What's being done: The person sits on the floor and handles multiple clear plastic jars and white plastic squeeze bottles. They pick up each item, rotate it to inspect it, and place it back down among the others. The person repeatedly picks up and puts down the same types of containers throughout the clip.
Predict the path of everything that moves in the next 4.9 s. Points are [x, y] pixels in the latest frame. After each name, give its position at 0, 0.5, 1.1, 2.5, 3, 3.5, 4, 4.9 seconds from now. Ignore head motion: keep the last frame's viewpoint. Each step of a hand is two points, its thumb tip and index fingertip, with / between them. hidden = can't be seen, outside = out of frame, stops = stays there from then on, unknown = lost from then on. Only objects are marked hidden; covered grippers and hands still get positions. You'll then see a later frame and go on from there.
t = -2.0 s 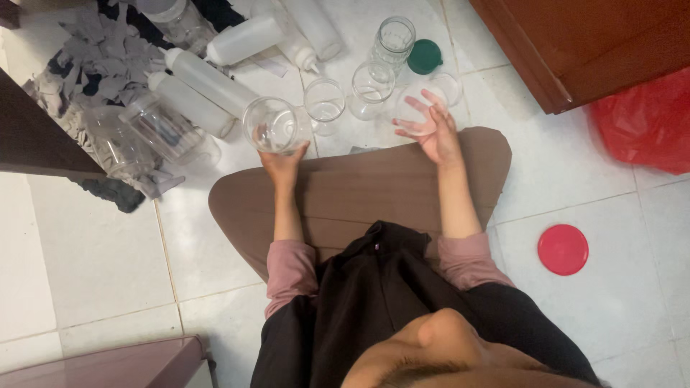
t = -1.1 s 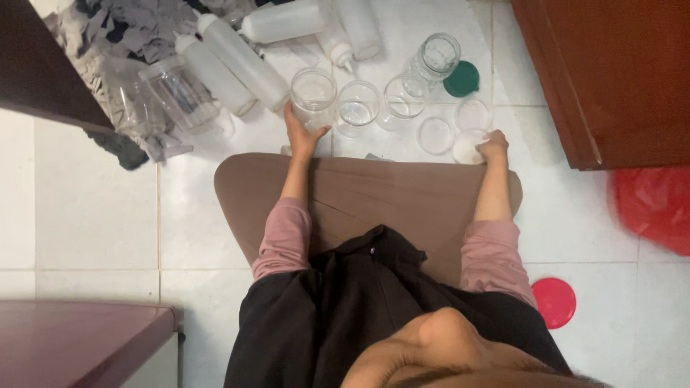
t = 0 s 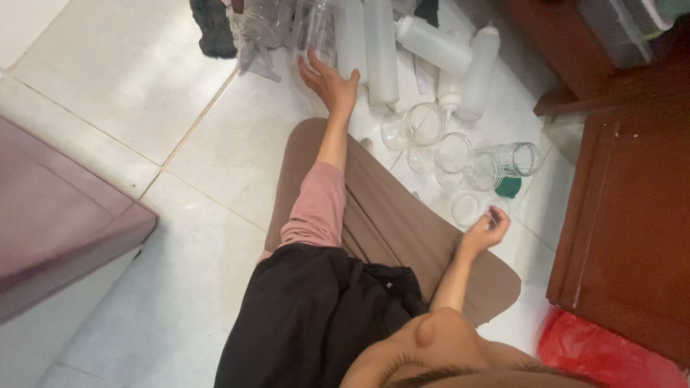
clear plastic jar: [317, 32] [310, 27] [355, 34] [431, 195] [429, 198] [438, 197] [426, 198] [432, 198]
clear plastic lid: hidden outside outside [455, 212] [452, 214] [463, 216] [451, 214] [457, 215]
left hand: [358, 73]/[310, 49] [333, 58]/[283, 57] [362, 81]/[320, 46] [417, 194]/[420, 155] [419, 210]/[433, 168] [424, 206]/[433, 161] [413, 183]/[413, 156] [417, 203]/[428, 163]
right hand: [489, 213]/[494, 207] [467, 214]/[467, 209] [476, 236]/[481, 233] [439, 220]/[461, 198] [447, 214]/[456, 192] [458, 220]/[467, 196] [451, 220]/[463, 195] [445, 222]/[465, 199]

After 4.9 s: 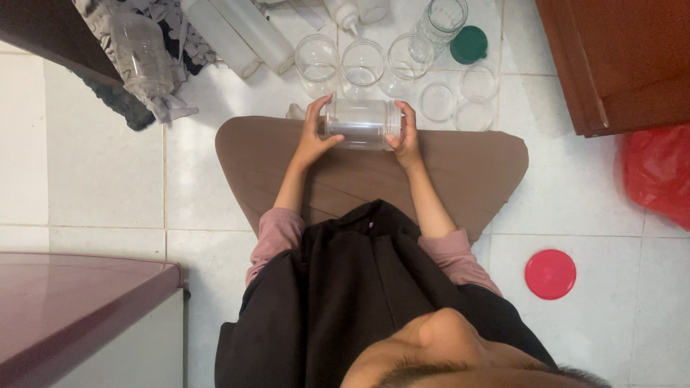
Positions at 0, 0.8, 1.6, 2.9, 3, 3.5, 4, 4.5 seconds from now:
clear plastic jar: [359, 124] [357, 125] [357, 121] [257, 73] [261, 73] [278, 66] [284, 74] [284, 74]
clear plastic lid: [394, 124] [390, 125] [411, 115] [423, 118] stops
clear plastic jar: [142, 55] [142, 55] [142, 55] [142, 55] [142, 55] [142, 55] [142, 55] [135, 68]
left hand: [344, 139]/[328, 97] [329, 120]/[325, 102] [349, 152]/[326, 99] [290, 88]/[239, 93] [293, 90]/[242, 92] [307, 93]/[257, 81] [283, 88]/[231, 86] [171, 60]/[135, 104]
right hand: [386, 138]/[398, 102] [384, 139]/[398, 103] [430, 119]/[425, 90] [429, 105]/[434, 99] [431, 108]/[434, 98] [418, 111]/[423, 100] [411, 114]/[414, 103] [406, 115]/[407, 106]

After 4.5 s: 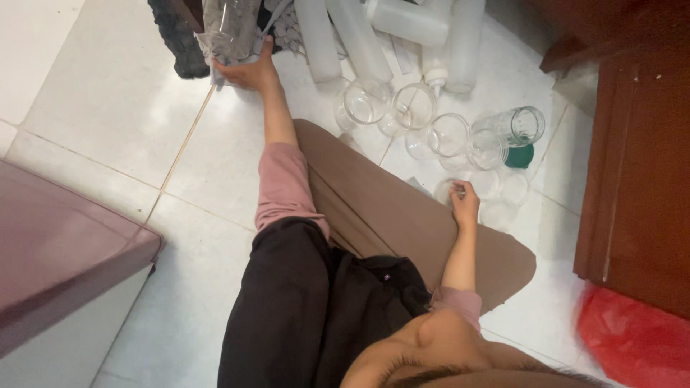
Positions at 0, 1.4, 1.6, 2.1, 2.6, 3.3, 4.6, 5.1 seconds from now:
clear plastic jar: [232, 30] [437, 178] [438, 187] [424, 185] [429, 189] [441, 187] [432, 187] [419, 177]
clear plastic lid: hidden [462, 178] [460, 191] [445, 197] [451, 199] [466, 199] [449, 197] [434, 195]
left hand: [269, 41]/[211, 61] [420, 205]/[418, 156] [421, 213]/[424, 159] [405, 181]/[406, 153] [413, 197]/[416, 158] [414, 204]/[416, 154] [414, 210]/[421, 161] [413, 201]/[422, 165]
right hand: [450, 189]/[454, 181] [490, 203]/[476, 176] [481, 203]/[474, 176] [450, 217]/[465, 181] [461, 214]/[465, 179] [481, 213]/[479, 180] [465, 207]/[457, 178] [449, 211]/[446, 178]

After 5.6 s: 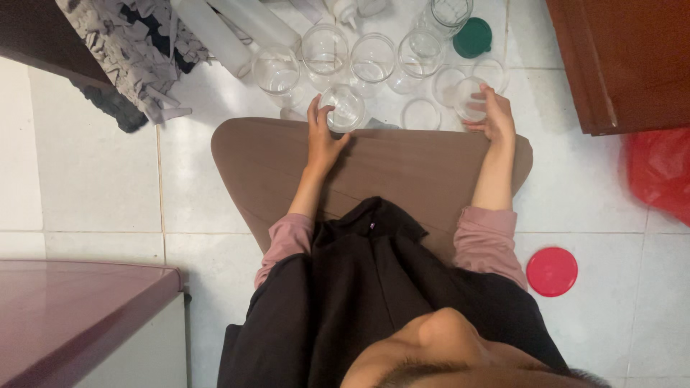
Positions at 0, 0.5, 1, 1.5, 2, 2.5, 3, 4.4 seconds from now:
clear plastic lid: [470, 99] [464, 109] [452, 125] stops
white squeeze bottle: [216, 39] [216, 39] [216, 39] [216, 39] [209, 28] [195, 29] [307, 81] [352, 133]
white nozzle cap: outside outside outside outside outside [159, 1] [324, 45] [407, 132]
left hand: [351, 133]/[333, 108] [351, 130]/[337, 108] [351, 131]/[338, 104] [233, 81]/[198, 69] [217, 48]/[174, 49] [213, 43]/[173, 55] [293, 123]/[254, 85] [293, 124]/[314, 100]
right hand: [483, 85]/[474, 94] [471, 86]/[470, 102] [468, 98]/[475, 107] [390, 122]/[391, 113] [340, 147]/[340, 140] [345, 144]/[344, 139] [365, 138]/[376, 116] [383, 143]/[402, 126]

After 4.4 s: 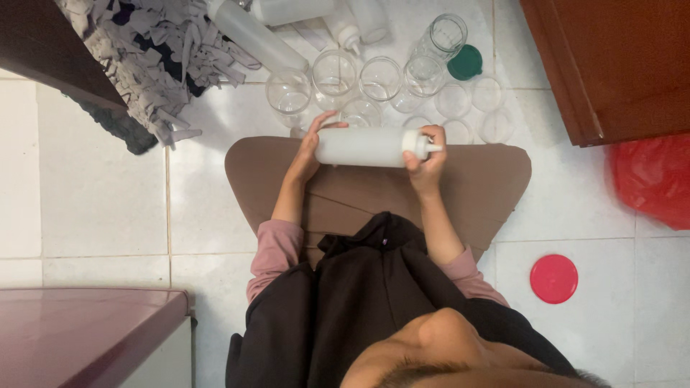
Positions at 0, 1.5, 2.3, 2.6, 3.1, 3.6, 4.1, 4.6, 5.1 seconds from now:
white squeeze bottle: [364, 147] [376, 138] [373, 142] [370, 152] [374, 158] [365, 167] [356, 165] [366, 169] [323, 130]
white nozzle cap: [417, 144] [433, 141] [429, 139] [427, 143] [425, 146] [419, 146] [412, 140] [419, 135] [425, 133]
left hand: [316, 136]/[334, 114] [338, 153]/[332, 111] [352, 165]/[345, 122] [335, 153]/[339, 141] [350, 185]/[354, 137] [332, 185]/[353, 143] [322, 162]/[348, 134] [338, 196]/[363, 148] [340, 163]/[320, 123]
right hand: [404, 151]/[420, 135] [431, 136]/[432, 134] [428, 136]/[430, 132] [422, 150]/[432, 130] [416, 145]/[428, 134] [415, 149]/[421, 133] [409, 151]/[414, 127] [412, 146]/[422, 122] [435, 141]/[434, 118]

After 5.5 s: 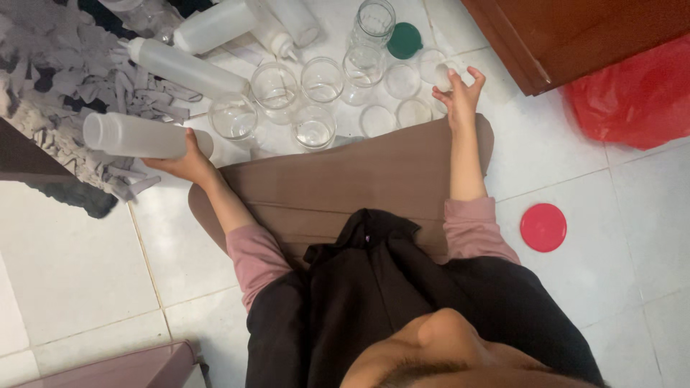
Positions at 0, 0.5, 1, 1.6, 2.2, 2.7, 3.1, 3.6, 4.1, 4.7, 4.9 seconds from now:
white squeeze bottle: [138, 136] [157, 120] [153, 117] [159, 125] stops
white nozzle cap: [447, 75] [435, 84] [426, 95] [420, 105] stops
tall white squeeze bottle: [188, 71] [188, 71] [188, 71] [188, 71] [187, 63] [167, 53] [250, 73] [317, 147] [339, 148] [340, 161] [343, 176]
left hand: [190, 131]/[140, 146] [186, 117]/[134, 130] [182, 113]/[123, 129] [201, 70]/[154, 59] [184, 48]/[133, 50] [174, 45]/[122, 59] [276, 92]/[205, 68] [326, 168]/[331, 137] [306, 187]/[276, 163] [265, 168]/[272, 164] [281, 165]/[299, 164]
right hand: [450, 74]/[467, 69] [432, 77]/[448, 67] [425, 85]/[436, 73] [428, 87]/[433, 77] [431, 88]/[434, 80] [433, 90]/[436, 82] [437, 91]/[449, 81] [351, 143]/[379, 104] [393, 124]/[395, 98] [389, 155]/[391, 127] [372, 187]/[378, 155]

